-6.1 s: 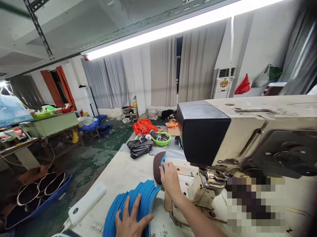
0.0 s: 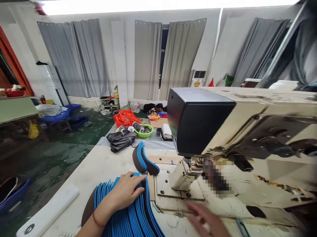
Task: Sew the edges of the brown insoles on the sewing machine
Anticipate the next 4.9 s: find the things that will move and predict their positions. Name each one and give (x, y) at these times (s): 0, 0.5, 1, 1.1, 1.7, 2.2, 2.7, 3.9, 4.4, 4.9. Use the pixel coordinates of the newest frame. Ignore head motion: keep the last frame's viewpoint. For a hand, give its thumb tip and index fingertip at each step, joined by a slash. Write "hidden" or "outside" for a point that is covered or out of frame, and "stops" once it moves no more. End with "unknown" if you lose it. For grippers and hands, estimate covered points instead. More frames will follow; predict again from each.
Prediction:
large stack of brown and blue insoles: (124, 209) (113, 211) (111, 209) (110, 210) (104, 212) (104, 207) (103, 207) (109, 213) (106, 226) (110, 217)
small bunch of brown and blue insoles: hidden hidden hidden (135, 208) (139, 191) (139, 170) stops
left hand: (143, 189)/(148, 177) (131, 199)/(133, 189) (127, 202)/(125, 192) (125, 202)/(123, 193) (122, 204)/(124, 193) (122, 205)/(124, 196) (121, 206)/(125, 191) (124, 205)/(126, 197) (124, 214)/(128, 194) (118, 216)/(126, 176)

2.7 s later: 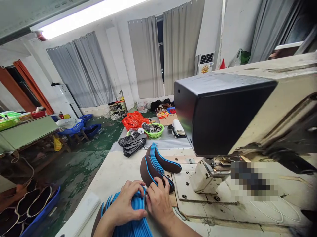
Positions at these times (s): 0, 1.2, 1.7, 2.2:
large stack of brown and blue insoles: (124, 217) (130, 224) outside (132, 229)
left hand: (142, 216)/(144, 199) (144, 215)/(146, 205) (146, 226)/(147, 202) (140, 228)/(142, 183)

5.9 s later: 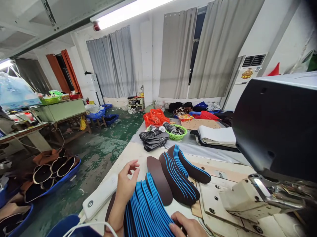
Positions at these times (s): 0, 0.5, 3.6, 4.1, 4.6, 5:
large stack of brown and blue insoles: (142, 216) (140, 213) hidden hidden (158, 214) (164, 219)
left hand: (140, 171)/(142, 164) (143, 192)/(147, 186) unknown

